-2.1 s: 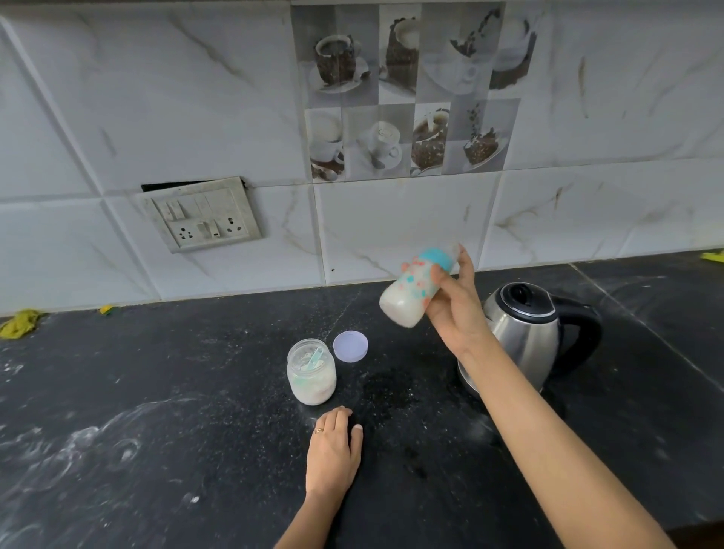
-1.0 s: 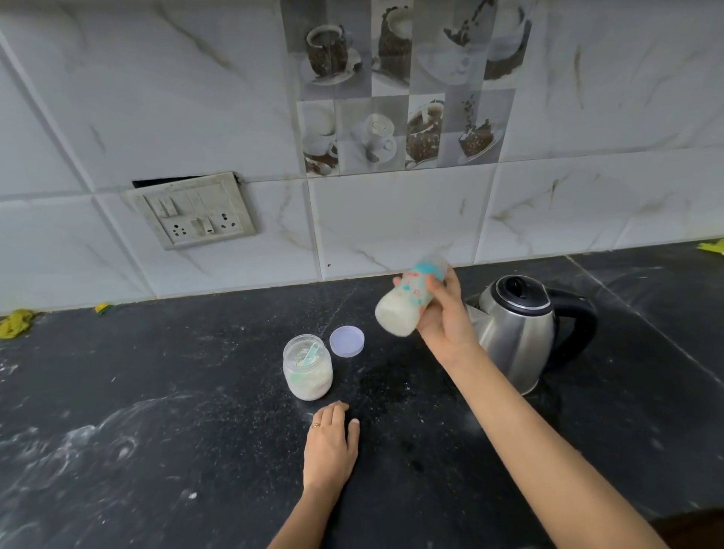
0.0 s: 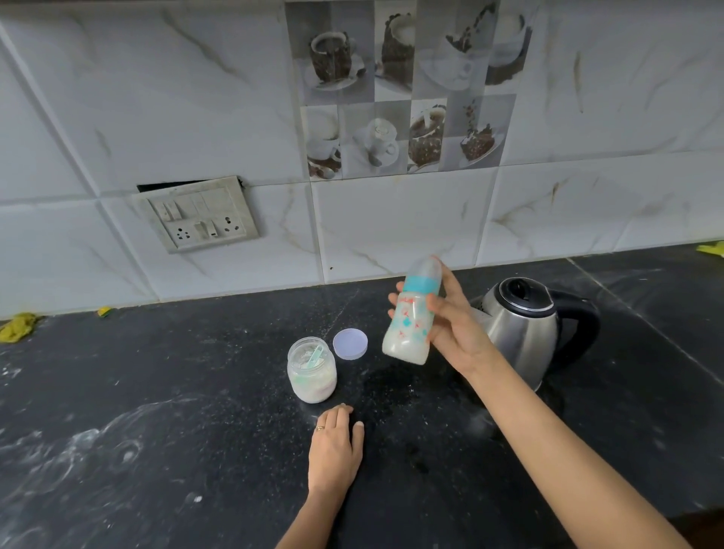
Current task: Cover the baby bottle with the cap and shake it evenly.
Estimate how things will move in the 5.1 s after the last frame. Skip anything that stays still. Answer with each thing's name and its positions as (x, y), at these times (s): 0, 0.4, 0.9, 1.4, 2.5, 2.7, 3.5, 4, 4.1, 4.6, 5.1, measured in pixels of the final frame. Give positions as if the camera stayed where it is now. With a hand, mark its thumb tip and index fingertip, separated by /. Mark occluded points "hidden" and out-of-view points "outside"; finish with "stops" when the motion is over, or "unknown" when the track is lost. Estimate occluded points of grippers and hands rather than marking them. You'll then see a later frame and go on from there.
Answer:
baby bottle with teal collar: (413, 312) (422, 300) (410, 318) (412, 313) (423, 308) (427, 302) (430, 299) (427, 301) (435, 291) (428, 289) (428, 298)
right hand: (418, 296)/(421, 263) (431, 285)/(434, 259) (416, 299)/(417, 272) (420, 288)/(422, 270) (435, 275)/(421, 268) (434, 270)/(433, 268) (443, 263)/(436, 258) (440, 267)/(439, 261) (452, 263)/(451, 259) (445, 253)/(439, 251) (444, 266)/(445, 260)

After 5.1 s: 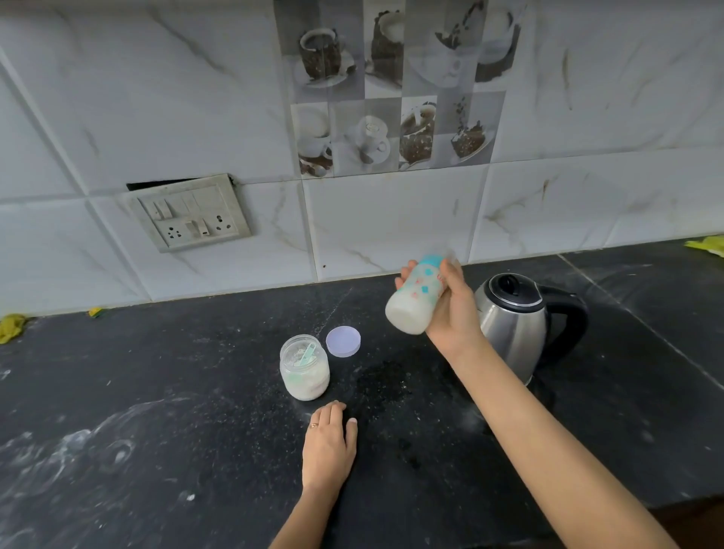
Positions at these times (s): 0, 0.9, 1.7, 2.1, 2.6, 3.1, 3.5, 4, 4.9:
baby bottle with teal collar: (417, 294) (414, 315) (405, 316) (404, 306) (408, 308) (407, 311) (412, 299) (401, 312) (407, 309)
right hand: (433, 262)/(435, 256) (425, 283)/(419, 272) (416, 288)/(418, 284) (420, 275)/(417, 274) (420, 276)/(430, 268) (419, 287)/(410, 293) (421, 268)/(444, 250) (416, 296)/(407, 300) (419, 281)/(401, 289)

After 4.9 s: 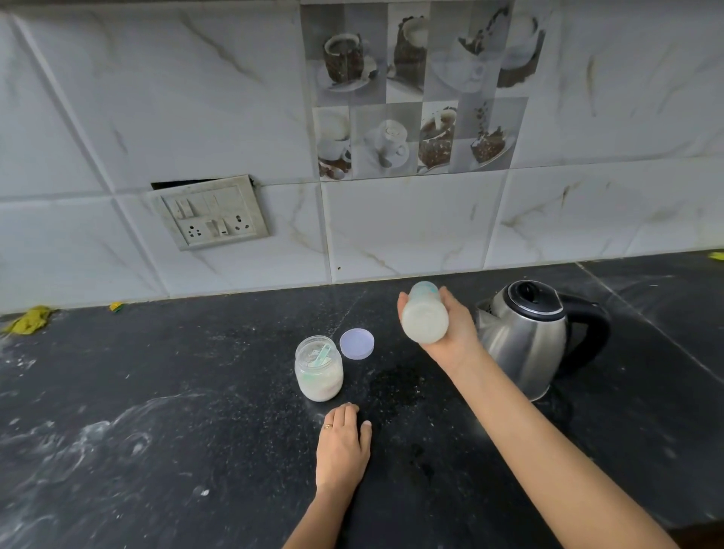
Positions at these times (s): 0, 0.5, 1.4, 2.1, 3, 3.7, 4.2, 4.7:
baby bottle with teal collar: (425, 314) (422, 302) (427, 291) (431, 303) (446, 296) (442, 306) (446, 305) (455, 304)
right hand: (438, 286)/(419, 293) (417, 282)/(435, 244) (441, 259)/(455, 238) (451, 268)/(444, 256) (467, 261)/(456, 257) (462, 270)/(457, 255) (465, 268)/(455, 253) (474, 266)/(460, 262)

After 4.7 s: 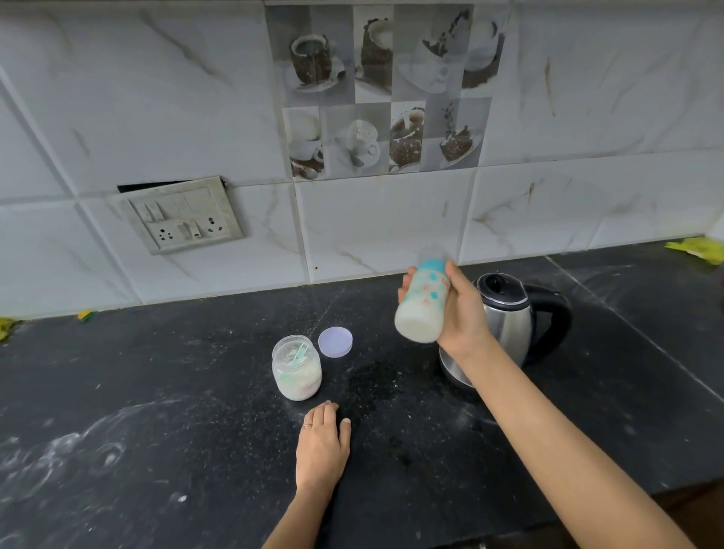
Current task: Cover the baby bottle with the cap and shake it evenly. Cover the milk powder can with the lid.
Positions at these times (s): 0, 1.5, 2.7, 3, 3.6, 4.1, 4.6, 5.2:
baby bottle with teal collar: (424, 298) (416, 296) (412, 283) (410, 281) (390, 293) (383, 327) (385, 356) (374, 350)
left hand: (345, 424)/(337, 416) (345, 424)/(337, 416) (346, 420)/(339, 413) (344, 420)/(337, 412) (345, 419)/(337, 410) (344, 418)/(337, 409) (344, 418)/(336, 409) (325, 404)/(298, 394)
right hand: (440, 260)/(428, 256) (414, 274)/(423, 240) (421, 254)/(423, 246) (421, 263)/(406, 264) (394, 270)/(416, 249) (378, 338)/(385, 293) (382, 371)/(380, 333) (346, 324)/(336, 301)

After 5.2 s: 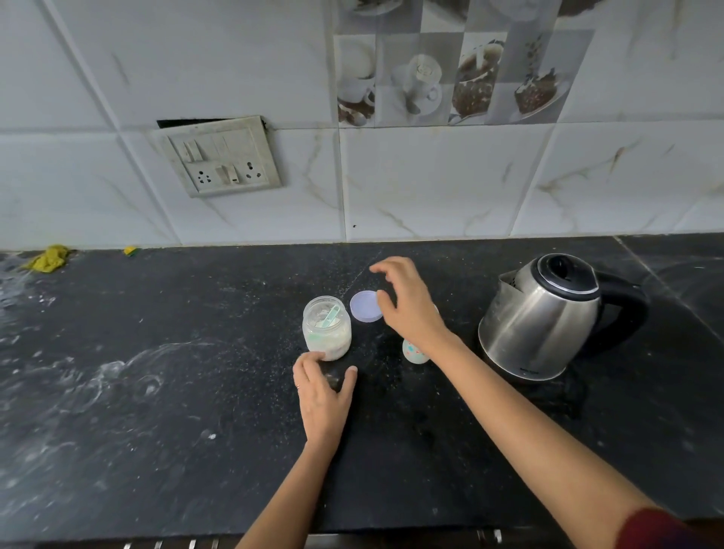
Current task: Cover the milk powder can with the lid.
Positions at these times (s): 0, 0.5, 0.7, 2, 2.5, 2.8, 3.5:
round lavender lid: (366, 306) (362, 304) (358, 308) (322, 310) stops
left hand: (352, 370)/(326, 357) (351, 347)/(298, 317) (341, 344)/(312, 315) stops
right hand: (383, 292)/(375, 267) (358, 322)/(366, 283) (349, 325)/(355, 291) (318, 334)/(343, 291) (341, 331)/(305, 322) (314, 322)/(346, 306) (316, 335)/(311, 300)

